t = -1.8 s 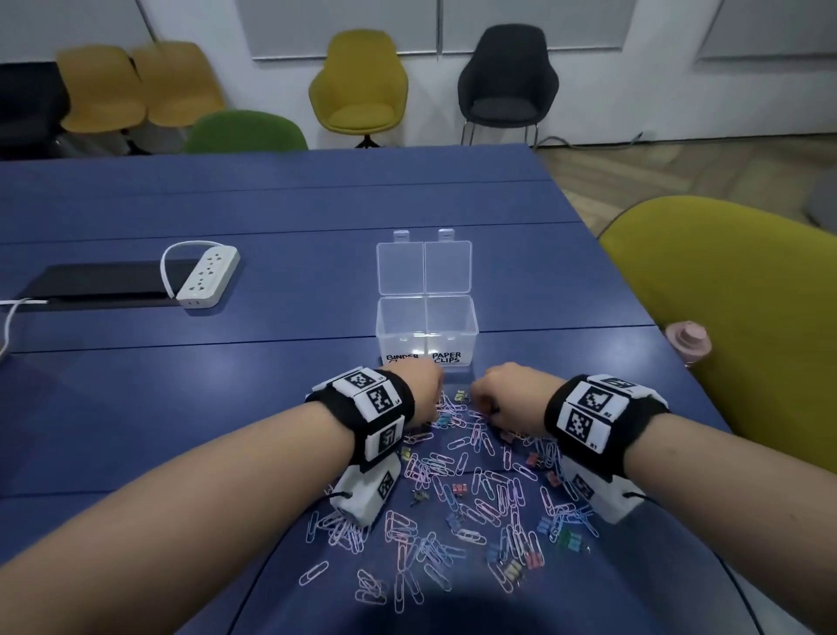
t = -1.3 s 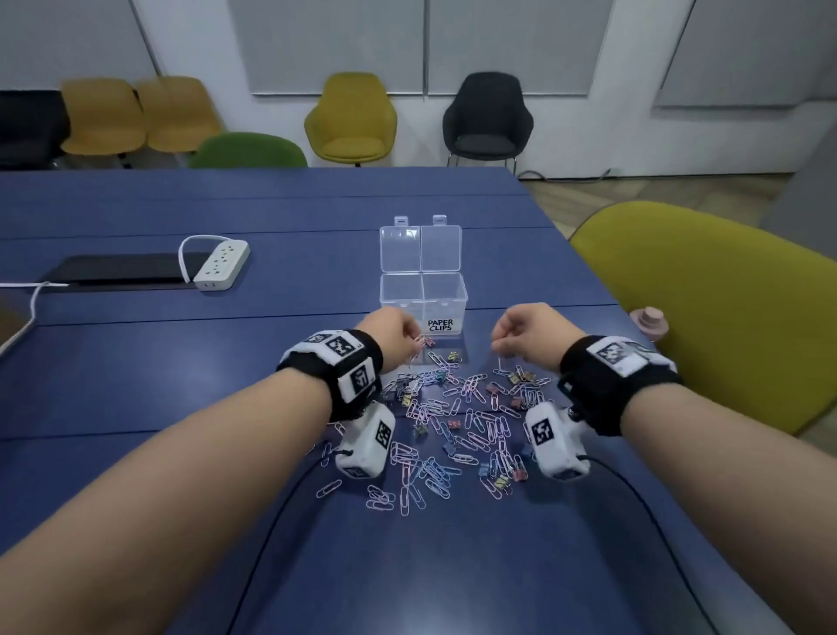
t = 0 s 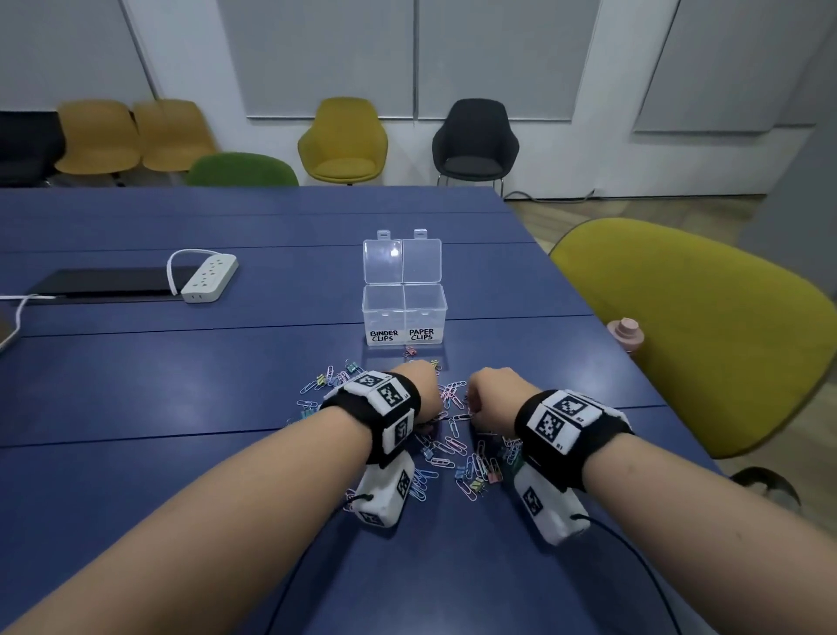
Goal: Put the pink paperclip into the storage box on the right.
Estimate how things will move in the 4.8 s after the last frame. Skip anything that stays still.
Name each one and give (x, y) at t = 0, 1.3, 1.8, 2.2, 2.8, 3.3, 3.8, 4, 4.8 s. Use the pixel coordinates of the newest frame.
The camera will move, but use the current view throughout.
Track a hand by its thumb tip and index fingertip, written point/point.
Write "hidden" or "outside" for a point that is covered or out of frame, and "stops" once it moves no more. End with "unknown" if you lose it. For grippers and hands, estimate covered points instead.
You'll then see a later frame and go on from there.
bunch of pink paperclips: hidden hidden (366, 385) (367, 371) (398, 342) (421, 321) (421, 321) (421, 321) hidden
bunch of pink paperclips: hidden hidden (482, 390) (498, 373) (456, 343) (426, 321) (426, 321) (426, 321) hidden
left hand: (431, 399)/(424, 410) (420, 466)/(418, 458) (377, 375)/(363, 380) (379, 366)/(383, 365) (405, 241)/(424, 259) (406, 345)/(414, 347) (409, 382)/(418, 374) (410, 391)/(407, 377) (412, 359)/(413, 355)
right hand: (483, 410)/(479, 415) (473, 442)/(486, 438) (484, 388)/(490, 384) (489, 362)/(496, 354) (452, 259)/(434, 256) (468, 295)/(459, 297) (449, 393)/(442, 387) (448, 390)/(443, 392) (522, 350)/(538, 354)

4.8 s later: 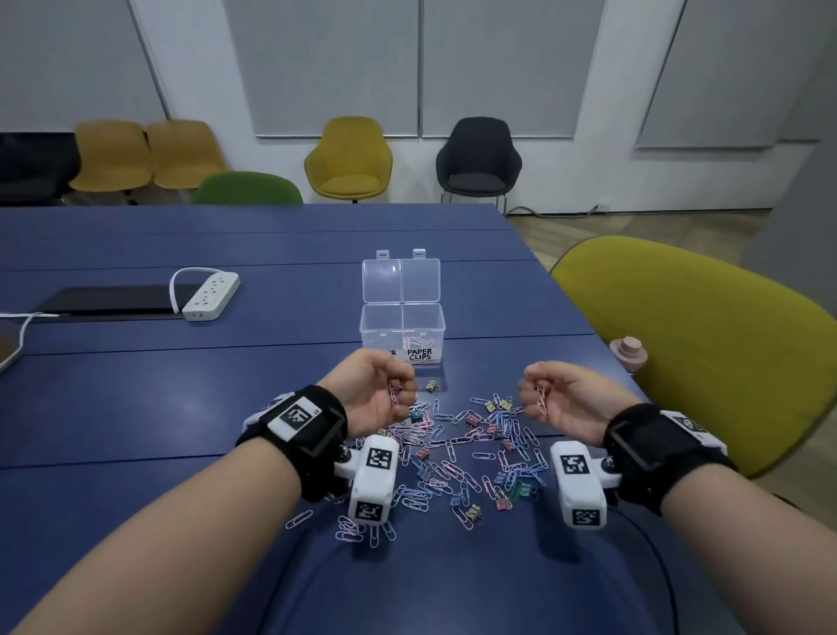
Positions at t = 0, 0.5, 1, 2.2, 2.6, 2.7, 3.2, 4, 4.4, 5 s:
bunch of pink paperclips: (394, 393) hidden hidden hidden (361, 405) (359, 406) hidden hidden (351, 397) (343, 390)
bunch of pink paperclips: (541, 397) hidden hidden hidden hidden hidden hidden hidden hidden (478, 384)
left hand: (407, 380)/(408, 377) (461, 442)/(444, 430) (454, 420)/(442, 430) (370, 370)/(370, 380) (374, 397)/(387, 395) (373, 388)/(385, 396) (403, 401)/(400, 409) (400, 414)/(392, 423) (366, 389)/(355, 391) (355, 378)/(355, 378)
right hand: (518, 372)/(534, 377) (509, 422)/(517, 419) (504, 415)/(505, 421) (517, 429)/(515, 430) (512, 432)/(515, 436) (509, 415)/(516, 412) (470, 391)/(487, 389) (435, 403)/(432, 413) (421, 425)/(426, 421) (474, 371)/(477, 376)

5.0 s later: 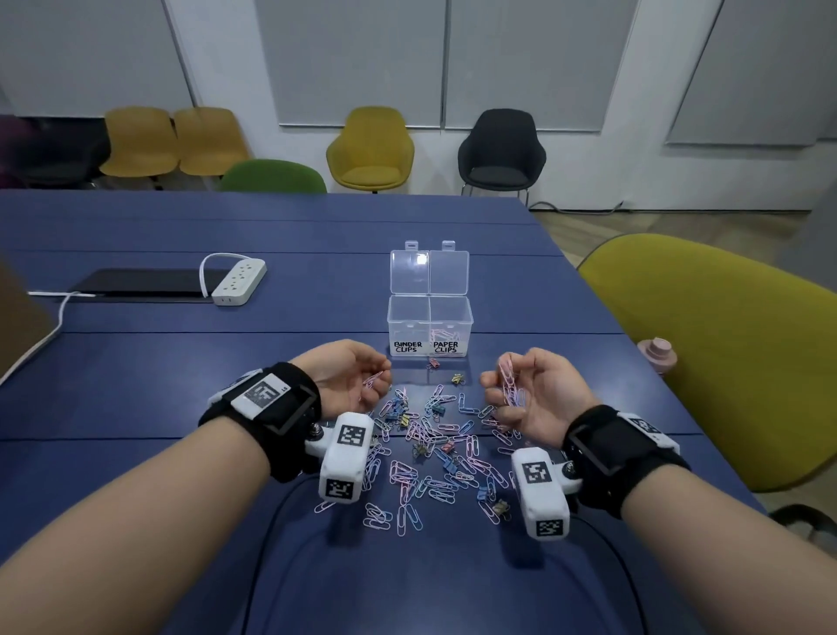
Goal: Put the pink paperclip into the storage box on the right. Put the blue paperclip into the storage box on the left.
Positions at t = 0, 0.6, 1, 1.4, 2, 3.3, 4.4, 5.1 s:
bunch of pink paperclips: (509, 380) hidden hidden hidden (448, 333) (448, 333) hidden hidden
bunch of pink paperclips: hidden hidden hidden hidden hidden (432, 365) hidden (378, 392)
left hand: (384, 368)/(385, 369) (436, 285)/(429, 298) (430, 245)/(456, 273) (412, 260)/(424, 274) (440, 398)/(443, 382) (425, 371)/(432, 367) (419, 425)/(428, 424) (393, 373)/(387, 391)
right hand: (505, 367)/(509, 372) (476, 326)/(498, 345) (461, 253)/(473, 277) (446, 239)/(443, 267) (469, 399)/(455, 389) (476, 417)/(476, 418) (471, 430)/(467, 427) (514, 390)/(522, 387)

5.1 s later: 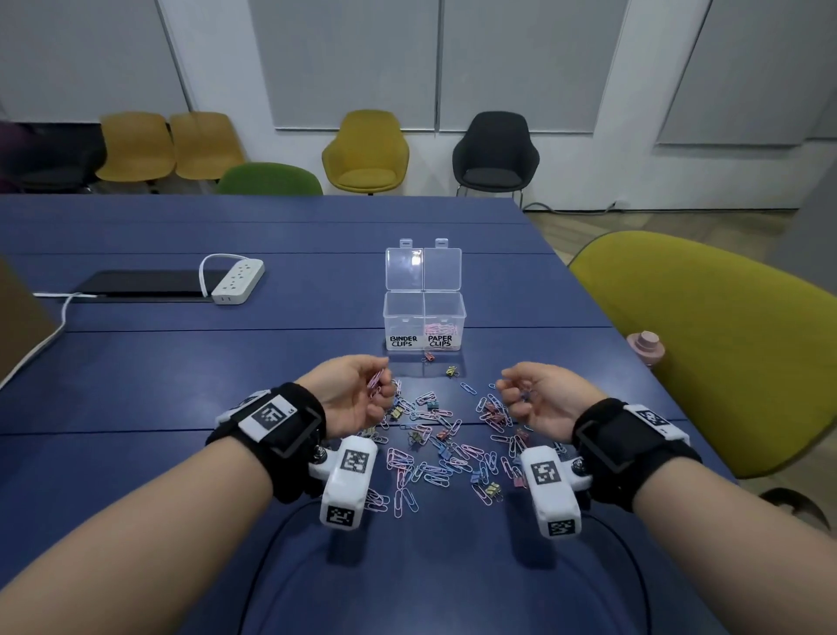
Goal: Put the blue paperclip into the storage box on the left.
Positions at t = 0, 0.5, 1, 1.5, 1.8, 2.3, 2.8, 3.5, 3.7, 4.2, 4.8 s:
bunch of pink paperclips: (375, 381) (372, 389) (370, 397) (367, 405) hidden hidden hidden hidden hidden hidden (390, 405)
bunch of pink paperclips: hidden hidden hidden (508, 391) hidden hidden hidden hidden hidden hidden (485, 403)
left hand: (390, 364)/(384, 380) (413, 460)/(405, 449) (398, 420)/(403, 432) (381, 387)/(378, 391) (410, 431)/(398, 432) (406, 456)/(397, 454) (420, 416)/(407, 421) (398, 409)/(381, 415) (413, 468)/(380, 466) (396, 432)/(395, 452) (413, 384)/(403, 394)
right hand: (505, 378)/(513, 375) (472, 449)/(472, 439) (467, 422)/(474, 429) (495, 378)/(502, 381) (463, 431)/(463, 443) (455, 458)/(461, 452) (464, 422)/(472, 429) (444, 422)/(447, 426) (430, 472)/(433, 468) (445, 438)/(451, 447) (467, 392)/(483, 389)

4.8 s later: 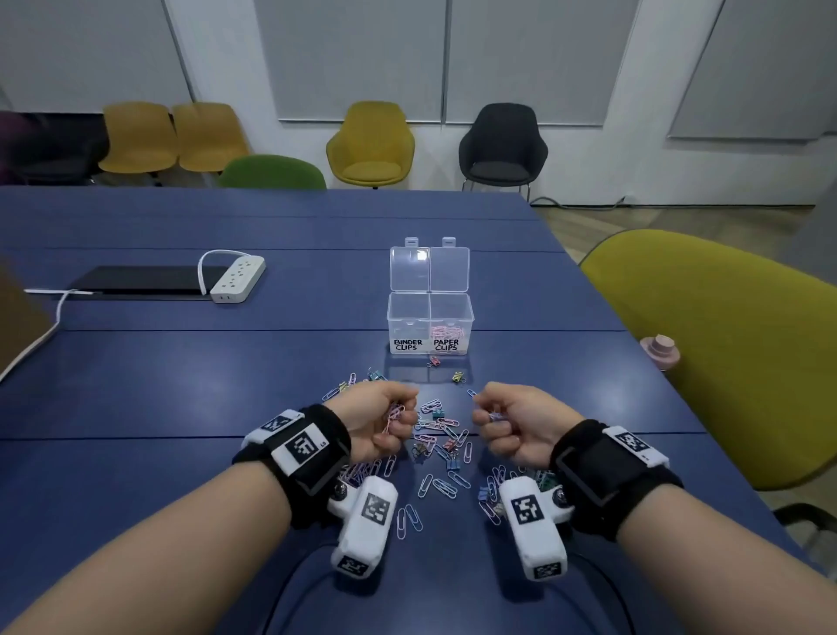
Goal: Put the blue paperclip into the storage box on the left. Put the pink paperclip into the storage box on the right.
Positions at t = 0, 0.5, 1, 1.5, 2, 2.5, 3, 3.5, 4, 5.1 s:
bunch of pink paperclips: (494, 416) (521, 364) (458, 290) hidden hidden hidden hidden hidden hidden hidden
left hand: (417, 393)/(407, 405) (440, 280)/(436, 292) (410, 246)/(433, 264) (431, 377)/(433, 375) (431, 422)/(442, 402) (433, 422)/(434, 405) (435, 368)/(450, 361) (495, 401)/(498, 382) (493, 417)/(495, 407) (487, 394)/(482, 410)
right hand: (475, 403)/(492, 401) (487, 343)/(512, 364) (450, 253)/(455, 266) (486, 335)/(487, 341) (488, 409)/(476, 401) (488, 419)/(484, 413) (562, 362)/(553, 357) (536, 409)/(548, 394) (537, 428)/(547, 422) (539, 446)/(553, 444)

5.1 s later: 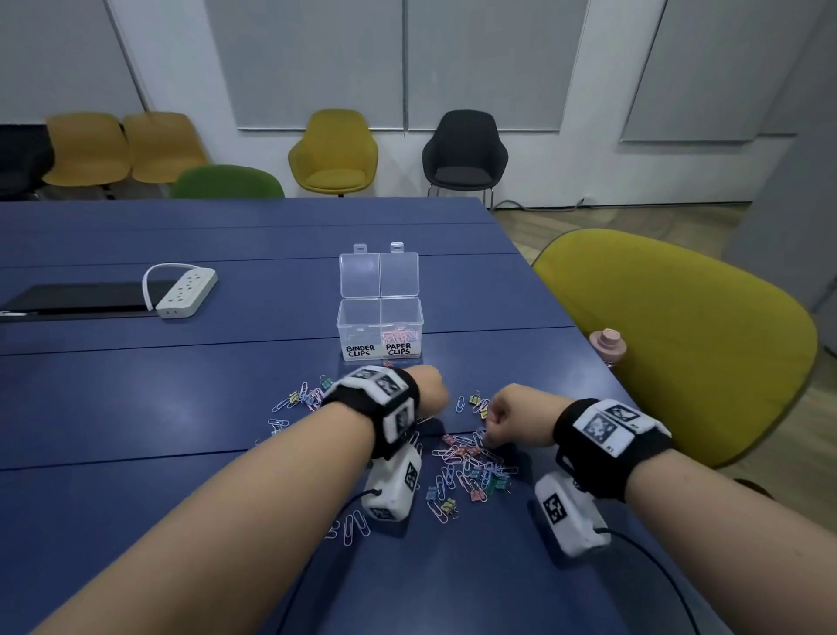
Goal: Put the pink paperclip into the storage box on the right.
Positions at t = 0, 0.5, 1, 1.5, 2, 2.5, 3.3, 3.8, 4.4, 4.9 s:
bunch of pink paperclips: hidden (401, 394) hidden hidden hidden hidden hidden hidden (399, 366) (378, 297)
bunch of pink paperclips: hidden (493, 399) (502, 403) (511, 406) (519, 410) (527, 420) hidden hidden (497, 378) hidden
left hand: (437, 394)/(433, 411) (417, 382)/(416, 387) (453, 459)/(448, 449) (439, 455)/(434, 450) (425, 399)/(424, 402) (428, 377)/(417, 389) (461, 422)/(456, 403) (460, 421)/(442, 412) (409, 348)/(414, 355) (383, 265)/(392, 283)
right hand: (487, 442)/(500, 439) (493, 410)/(496, 398) (501, 433)/(508, 440) (483, 449)/(498, 455) (522, 414)/(531, 407) (519, 379)/(522, 389) (483, 404)/(487, 398) (485, 417)/(500, 414) (493, 369)/(502, 369) (452, 314)/(435, 313)

